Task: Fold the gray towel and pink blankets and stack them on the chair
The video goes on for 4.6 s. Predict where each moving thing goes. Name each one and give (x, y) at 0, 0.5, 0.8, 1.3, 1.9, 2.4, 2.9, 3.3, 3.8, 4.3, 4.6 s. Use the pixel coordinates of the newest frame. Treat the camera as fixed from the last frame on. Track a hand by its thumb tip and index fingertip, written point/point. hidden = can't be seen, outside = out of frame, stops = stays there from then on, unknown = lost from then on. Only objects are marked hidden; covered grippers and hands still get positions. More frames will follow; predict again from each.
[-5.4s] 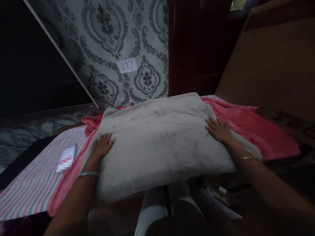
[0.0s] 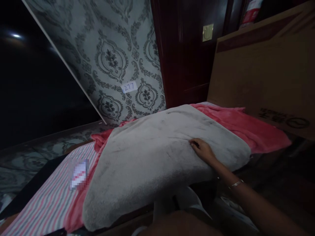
gray towel: (160, 156) (160, 156) (160, 156) (160, 156) (160, 156) (160, 156) (161, 154) (162, 153) (165, 151) stops
right hand: (192, 144)/(188, 143) (192, 144)/(189, 143) (192, 144)/(189, 143) (195, 137)/(191, 135) (192, 130)/(190, 128) (193, 128)/(192, 129) (191, 130)/(191, 131) (193, 128)/(192, 129) stops

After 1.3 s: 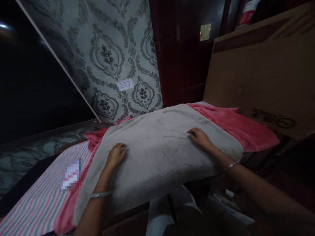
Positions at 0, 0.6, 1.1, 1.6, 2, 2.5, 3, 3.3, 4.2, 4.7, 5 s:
gray towel: (155, 152) (155, 152) (155, 152) (156, 153) (157, 152) (161, 150) (161, 150) (159, 150) (151, 146) (149, 147) (152, 145)
left hand: (124, 150)/(126, 147) (114, 150)/(116, 152) (113, 151)/(115, 152) (117, 152)/(117, 153) (116, 152)/(117, 151) (116, 152)/(120, 151) (115, 152)/(118, 151) (113, 148)/(115, 148) (111, 147)/(111, 149) unknown
right hand: (190, 136)/(187, 134) (187, 130)/(186, 128) (189, 128)/(188, 128) (187, 130)/(186, 130) (188, 128)/(188, 128) (189, 128)/(189, 128) (189, 128)/(189, 128) (188, 127)/(188, 128) (191, 126)/(185, 124) (204, 120)/(203, 115) (208, 118)/(204, 116)

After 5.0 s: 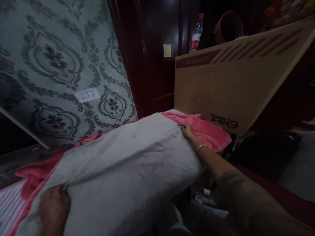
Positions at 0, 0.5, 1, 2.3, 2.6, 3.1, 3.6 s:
gray towel: (125, 172) (126, 173) (132, 182) (146, 184) (146, 188) (146, 190) (147, 185)
left hand: (67, 187)/(68, 189) (65, 187)/(68, 188) (52, 193)/(58, 190) outside outside outside outside
right hand: (181, 127)/(178, 125) (169, 137)/(165, 133) (174, 133)/(172, 134) (195, 161)/(192, 157) (197, 164)/(194, 161) (197, 163)/(193, 161) (196, 161)/(193, 159)

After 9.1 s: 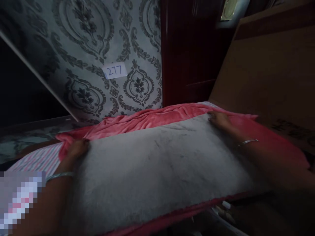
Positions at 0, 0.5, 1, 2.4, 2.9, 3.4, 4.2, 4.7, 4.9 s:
gray towel: (160, 170) (162, 167) (164, 164) (163, 212) (171, 219) (180, 233) (158, 210) (156, 205) (159, 205)

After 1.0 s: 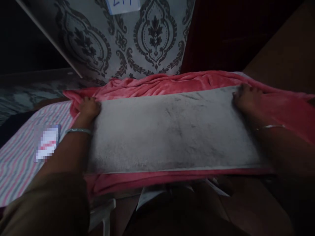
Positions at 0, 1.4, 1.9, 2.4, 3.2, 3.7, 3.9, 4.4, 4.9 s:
gray towel: (170, 132) (189, 180) (202, 190) (222, 213) (182, 177) (180, 172) (185, 172) (187, 175) (187, 175)
left hand: (102, 100)/(96, 98) (119, 133)/(118, 115) (120, 133)/(120, 114) (120, 133)/(121, 114) (145, 162)/(151, 159) (152, 168)/(152, 162) (181, 163)/(187, 156) (209, 154)/(213, 155) (217, 167)/(221, 161)
right hand: (233, 92)/(241, 86) (276, 141)/(274, 129) (278, 131)/(282, 139) (287, 138)/(295, 149) (275, 141)/(279, 145) (278, 139)/(273, 142) (279, 129)/(273, 133) (255, 114)/(259, 119) (231, 120)/(230, 107)

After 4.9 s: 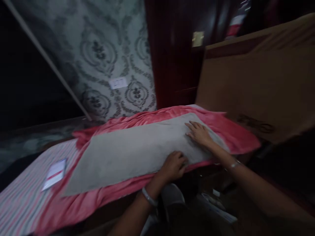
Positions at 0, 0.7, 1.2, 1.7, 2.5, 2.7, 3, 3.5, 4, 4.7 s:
gray towel: (145, 149) (145, 149) (143, 160) (143, 155) (147, 151) (147, 151) (147, 151) (150, 153) (164, 147) (166, 145)
left hand: (184, 165)/(186, 161) (103, 173)/(98, 166) (75, 181)/(73, 185) (75, 179)/(72, 183) (117, 154)/(114, 147) (111, 154)/(108, 149) (88, 163)/(86, 158) (80, 165)/(80, 167) (125, 135)/(126, 128) (153, 157)/(154, 150)
right hand: (188, 134)/(186, 126) (183, 146)/(182, 138) stops

